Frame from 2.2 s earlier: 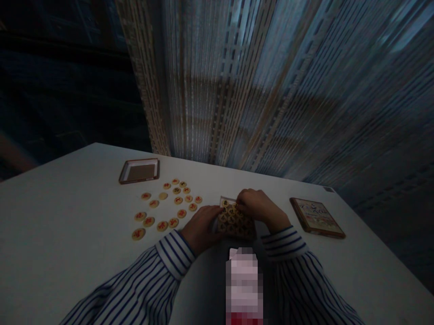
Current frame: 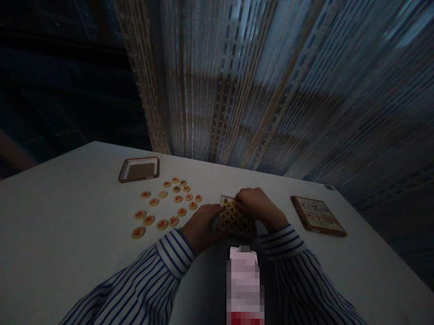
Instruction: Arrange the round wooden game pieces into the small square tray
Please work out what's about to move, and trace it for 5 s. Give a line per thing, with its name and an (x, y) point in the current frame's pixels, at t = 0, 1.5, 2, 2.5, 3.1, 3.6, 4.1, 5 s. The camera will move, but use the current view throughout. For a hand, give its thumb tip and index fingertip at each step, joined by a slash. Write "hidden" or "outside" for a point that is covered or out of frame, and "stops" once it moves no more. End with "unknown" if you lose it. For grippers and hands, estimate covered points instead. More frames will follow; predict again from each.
round wooden piece with black character: (177, 189) (177, 189) (177, 189) (177, 189) (176, 188) (176, 188) (178, 183) (201, 185)
left hand: (223, 233)/(227, 210) (211, 208)/(212, 206) (212, 211)/(215, 205) (207, 206)/(208, 198) (174, 189)/(175, 184) (176, 189)/(177, 187) (177, 184)/(180, 179) (205, 187)/(204, 180)
right hand: (237, 202)/(238, 203) (244, 178)/(241, 179) (234, 187)/(231, 188) (233, 191)/(229, 189) (220, 189)/(214, 186) (225, 189)/(219, 185) (227, 187)/(221, 183) (229, 189)/(223, 184)

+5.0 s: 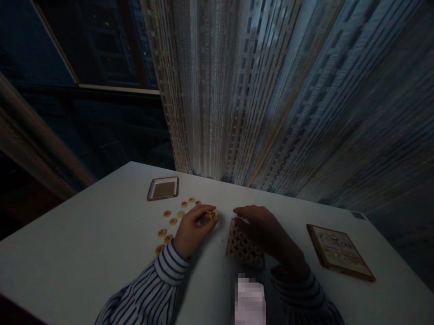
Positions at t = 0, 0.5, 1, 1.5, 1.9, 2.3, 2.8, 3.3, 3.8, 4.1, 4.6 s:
round wooden piece with black character: (212, 215) (228, 230) (230, 233) (231, 234) (231, 233) (243, 228) (253, 224) (254, 227) stops
left hand: (216, 218)/(216, 209) (229, 235)/(228, 227) (228, 232)/(234, 230) (229, 235)/(229, 231) (230, 233)/(228, 230) (227, 235)/(227, 233) (228, 238)/(228, 234) stops
right hand: (238, 220)/(233, 213) (236, 241)/(228, 231) (235, 242)/(232, 235) (234, 242)/(231, 234) (236, 239)/(234, 234) (246, 236)/(245, 229) (254, 230)/(253, 226) (255, 231)/(256, 229) stops

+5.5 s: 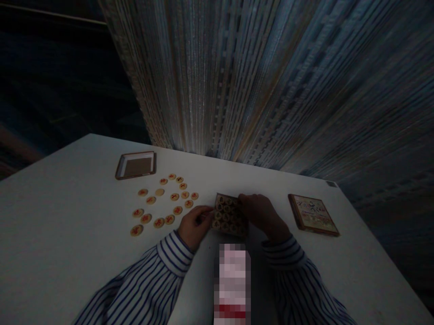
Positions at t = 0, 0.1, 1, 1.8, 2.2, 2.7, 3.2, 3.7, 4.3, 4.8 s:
left hand: (212, 215)/(214, 211) (212, 215)/(214, 211) (212, 215)/(214, 211) (213, 215)/(215, 211) (213, 215)/(215, 212) (216, 225)/(216, 210) (212, 230)/(216, 211) stops
right hand: (239, 203)/(242, 204) (239, 203)/(242, 204) (241, 202)/(242, 205) (241, 203)/(240, 205) (242, 203)/(239, 205) (251, 201)/(251, 205) (250, 201)/(250, 205) (244, 201)/(242, 202) (240, 203)/(242, 205) (244, 201)/(245, 202)

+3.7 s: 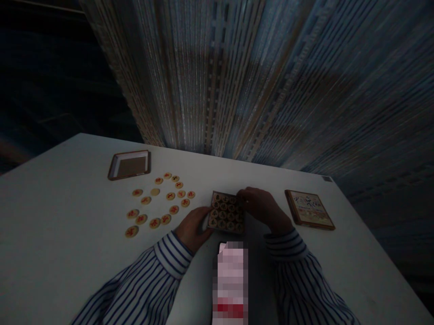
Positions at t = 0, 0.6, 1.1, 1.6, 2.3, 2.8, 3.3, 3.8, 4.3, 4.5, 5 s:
left hand: (209, 228)/(213, 210) (209, 228)/(213, 210) (209, 228)/(213, 210) (209, 228)/(213, 211) (206, 223)/(208, 212) (184, 223)/(189, 211) (155, 194)/(161, 184) (167, 183)/(175, 175) (171, 182)/(178, 173) (172, 181)/(178, 174) (170, 177)/(175, 166)
right hand: (241, 199)/(239, 199) (237, 201)/(239, 203) (241, 199)/(242, 199) (245, 199)/(245, 202) (239, 195)/(240, 199) (234, 196)/(233, 200) (216, 196)/(216, 198) (206, 200)/(204, 198) (207, 200)/(203, 197) (208, 200)/(204, 197) (212, 199)/(207, 196)

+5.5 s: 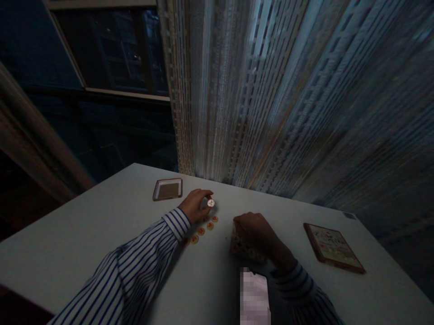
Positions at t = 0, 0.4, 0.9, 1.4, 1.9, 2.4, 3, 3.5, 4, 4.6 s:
round wooden piece with black character: (211, 203) (220, 209) (236, 224) (244, 227) (241, 228) (239, 229) (242, 230) (259, 222) (261, 226) (261, 230)
left hand: (208, 207)/(213, 195) (219, 215)/(223, 202) (235, 229)/(240, 219) (244, 231)/(244, 222) (238, 232)/(241, 226) (238, 233)/(237, 229) (231, 230)/(232, 228) (232, 235)/(234, 229) stops
right hand: (237, 225)/(235, 226) (240, 224)/(235, 224) (241, 227)/(238, 225) (249, 229)/(246, 226) (247, 232)/(243, 232) (243, 238)/(240, 229) (246, 235)/(244, 225) (261, 229)/(260, 220) (264, 230)/(262, 224) (263, 232)/(260, 227)

